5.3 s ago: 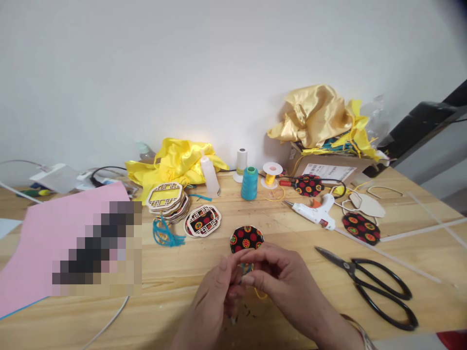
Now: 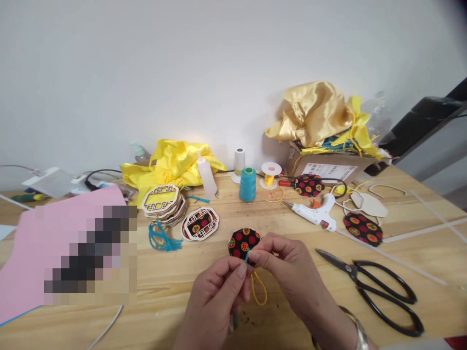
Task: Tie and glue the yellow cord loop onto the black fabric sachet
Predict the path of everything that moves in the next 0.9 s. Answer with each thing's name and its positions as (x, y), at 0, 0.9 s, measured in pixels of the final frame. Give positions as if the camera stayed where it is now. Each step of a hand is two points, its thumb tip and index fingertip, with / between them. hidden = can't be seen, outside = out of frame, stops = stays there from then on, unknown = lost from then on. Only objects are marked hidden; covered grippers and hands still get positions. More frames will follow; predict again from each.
left hand: (247, 264)/(251, 281) (253, 272)/(252, 299)
right hand: (249, 253)/(253, 261) (251, 271)/(244, 265)

